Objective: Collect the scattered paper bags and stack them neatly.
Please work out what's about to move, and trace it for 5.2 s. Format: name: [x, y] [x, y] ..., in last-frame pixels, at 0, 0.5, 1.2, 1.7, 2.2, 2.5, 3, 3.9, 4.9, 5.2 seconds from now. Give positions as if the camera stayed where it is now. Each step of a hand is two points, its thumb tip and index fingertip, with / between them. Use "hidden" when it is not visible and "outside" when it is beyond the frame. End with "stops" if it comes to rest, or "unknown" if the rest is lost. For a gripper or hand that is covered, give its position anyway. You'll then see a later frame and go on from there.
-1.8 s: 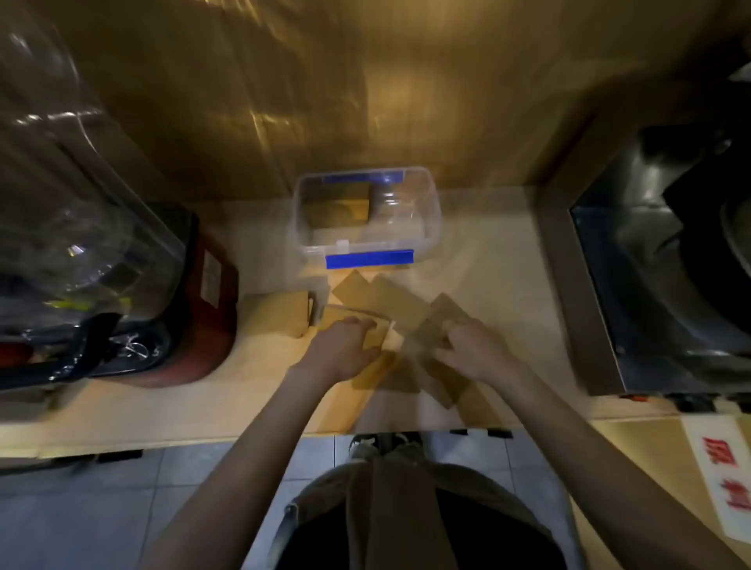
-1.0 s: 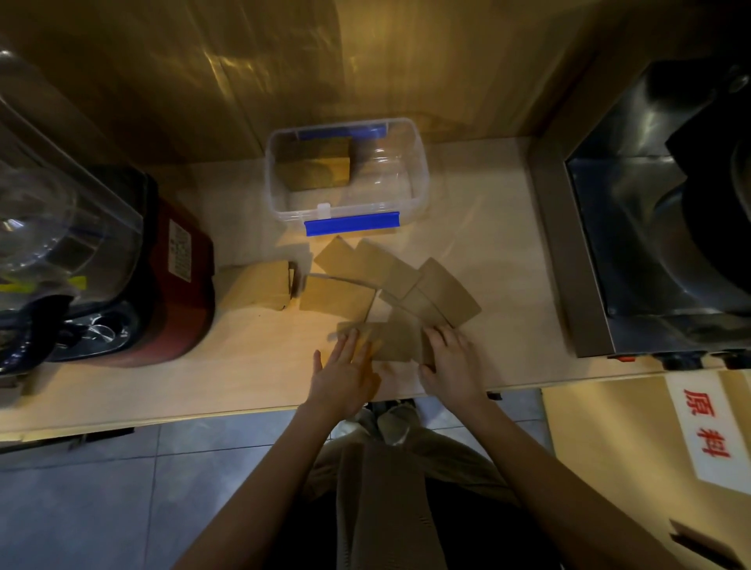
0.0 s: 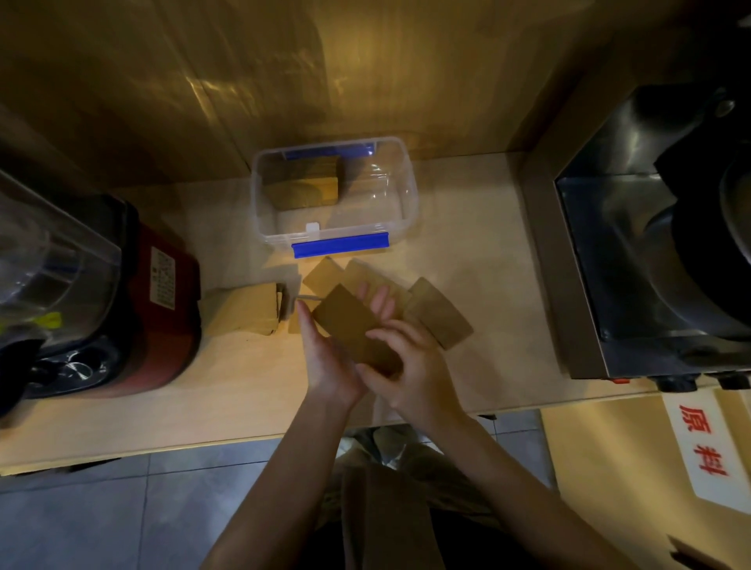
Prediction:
brown paper bag: [353, 328] [323, 354] [287, 375] [286, 389] [279, 390] [291, 388] hidden hidden hidden hidden
brown paper bag: [300, 316] [300, 316] [300, 316] [294, 312] [294, 316] [282, 309] [280, 384] [305, 398] hidden hidden
brown paper bag: [363, 366] [353, 365] [353, 365] [353, 365] [353, 365] [353, 365] [353, 365] [356, 368] [331, 365] [343, 362]
brown paper bag: [374, 283] [374, 283] [362, 288] [407, 321] stops
left hand: [305, 297]/[372, 284] [286, 310]/[327, 298] [235, 340]/[284, 317] [228, 358]/[281, 332] [225, 358]/[275, 333] [240, 355]/[289, 332] [272, 359]/[316, 340] [274, 364]/[316, 345] [288, 334]/[339, 321] [295, 321]/[342, 311]
right hand: [357, 367]/[364, 332] [382, 307]/[375, 306] [372, 307]/[373, 277] [325, 337]/[315, 302] [322, 342]/[317, 294] [305, 344]/[318, 289] [302, 418]/[310, 367] [376, 384]/[365, 348] [327, 401]/[338, 358] [431, 331]/[430, 315]

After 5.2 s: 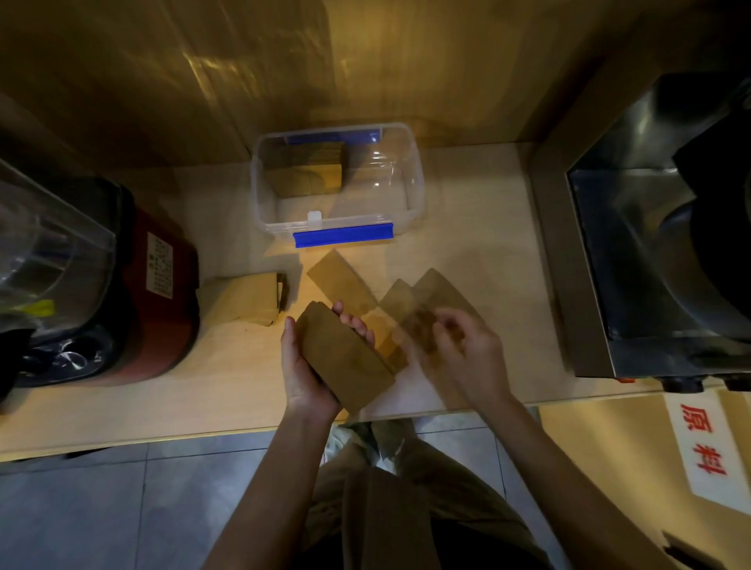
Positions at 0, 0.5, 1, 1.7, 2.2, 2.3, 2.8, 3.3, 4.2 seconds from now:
brown paper bag: [345, 357] [349, 351] [342, 357] [319, 370] [318, 369] hidden hidden hidden hidden
brown paper bag: [407, 310] [407, 310] [405, 308] [407, 313] [347, 316] [323, 336] hidden hidden hidden
brown paper bag: [445, 297] [443, 300] [409, 306] [413, 310] [353, 311] [330, 333] [300, 355] [272, 361] [284, 361]
brown paper bag: [341, 282] [341, 282] [341, 282] [341, 282] [341, 282] [341, 282] [341, 282] [335, 286] [326, 294]
left hand: [297, 314]/[344, 304] [294, 311]/[343, 303] [288, 315]/[339, 308] [270, 329]/[323, 317] [275, 322]/[333, 312] [269, 326]/[332, 307] [238, 334]/[308, 308] [204, 335]/[258, 315] [221, 336]/[268, 315]
right hand: [435, 327]/[435, 310] [447, 328]/[468, 293] [413, 339]/[429, 306] [415, 343]/[437, 313] [351, 354]/[370, 314] [334, 379]/[350, 335] [308, 403]/[323, 366] [363, 301]/[363, 289] [336, 310]/[341, 293]

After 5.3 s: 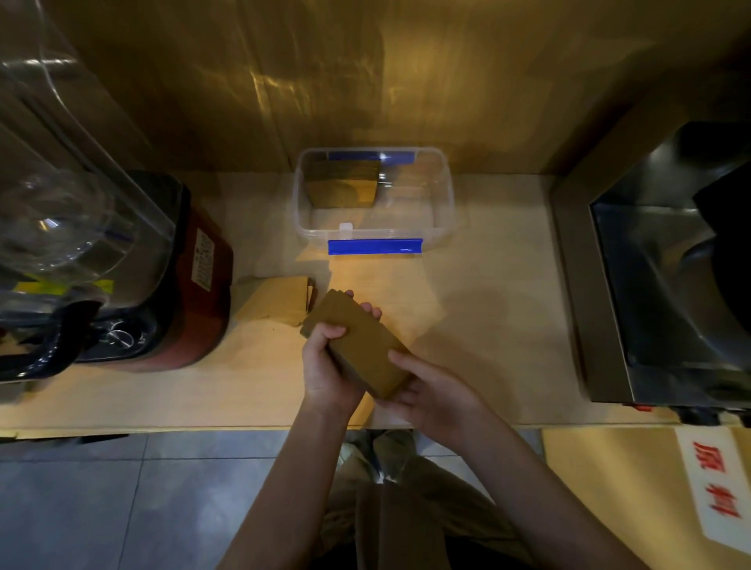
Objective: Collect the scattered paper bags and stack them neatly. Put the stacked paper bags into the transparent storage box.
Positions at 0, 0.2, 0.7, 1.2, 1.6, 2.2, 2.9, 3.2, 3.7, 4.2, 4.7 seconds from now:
brown paper bag: [358, 343] [373, 332] hidden hidden hidden hidden hidden hidden hidden hidden hidden
stack of brown paper bags: [358, 343] [372, 334] [396, 328] [399, 332] [400, 330] [402, 339] [310, 302] [274, 292] [274, 294] [283, 294] [289, 294]
pile of brown paper bags: [273, 300] [273, 300] [273, 300] [273, 300] [273, 300] [273, 300] [273, 300] [278, 302] [284, 305] [291, 308] [296, 306]
left hand: [352, 331]/[360, 295] [356, 326]/[365, 292] [369, 334]/[358, 306] [372, 341]/[362, 312] [369, 339]/[359, 314] [369, 347]/[359, 323] [263, 303]/[271, 315] [228, 294]/[239, 303] [251, 302]/[224, 293] [254, 298]/[234, 291] [260, 295]/[240, 294]
right hand: [384, 356]/[379, 356] [393, 352]/[392, 343] [415, 344]/[418, 322] [421, 345]/[422, 322] [428, 342]/[432, 318] [433, 348]/[437, 321] [339, 299]/[337, 297] [306, 285]/[305, 287] [302, 286]/[307, 289] [297, 288]/[301, 287] [297, 290]/[296, 290]

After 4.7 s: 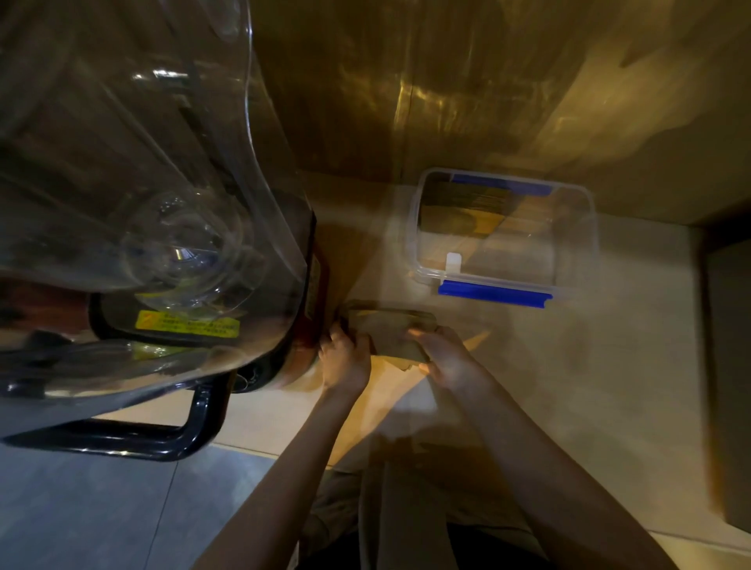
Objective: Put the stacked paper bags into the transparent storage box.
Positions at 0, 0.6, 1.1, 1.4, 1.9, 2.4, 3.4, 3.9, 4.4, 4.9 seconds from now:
stack of brown paper bags: [391, 333] [408, 358] [486, 381] [504, 404] [501, 391] [498, 397] [495, 352] [492, 235] [478, 230] [470, 232]
pile of brown paper bags: [391, 342] [407, 359] [478, 372] [492, 393] [487, 380] [485, 386] [481, 345] [479, 238] [469, 235] [461, 238]
left hand: [361, 331]/[336, 320] [390, 372]/[360, 345] [456, 400]/[431, 354] [484, 422]/[461, 363] [485, 418]/[461, 363] [483, 420]/[453, 361] [473, 367]/[457, 322] [466, 254]/[454, 188] [450, 241]/[438, 202] [437, 241]/[429, 184]
right hand: [402, 332]/[398, 330] [419, 365]/[422, 348] [503, 408]/[517, 362] [517, 434]/[537, 384] [512, 422]/[536, 375] [514, 422]/[539, 374] [523, 384]/[529, 341] [517, 267]/[533, 224] [492, 249]/[507, 226] [464, 252]/[490, 209]

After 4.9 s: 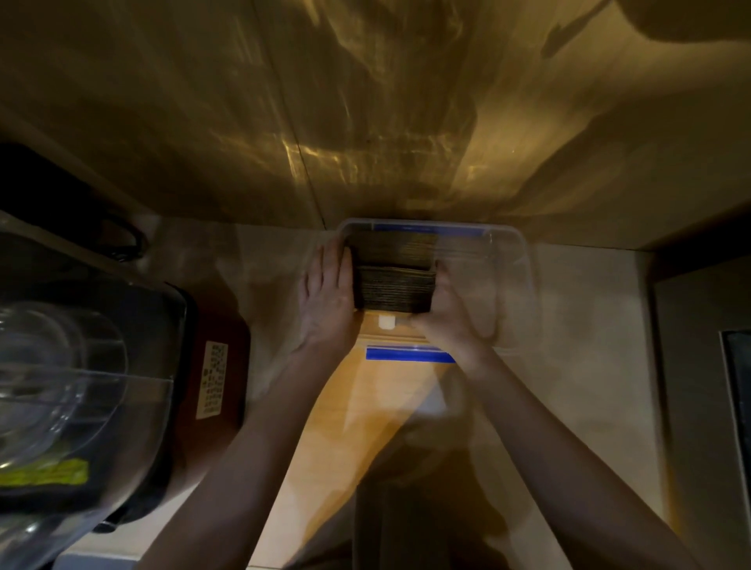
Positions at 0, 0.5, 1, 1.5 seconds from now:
right hand: [388, 313]/[415, 260] [420, 270]/[410, 268] [430, 257]/[414, 263] [440, 257]/[426, 261]

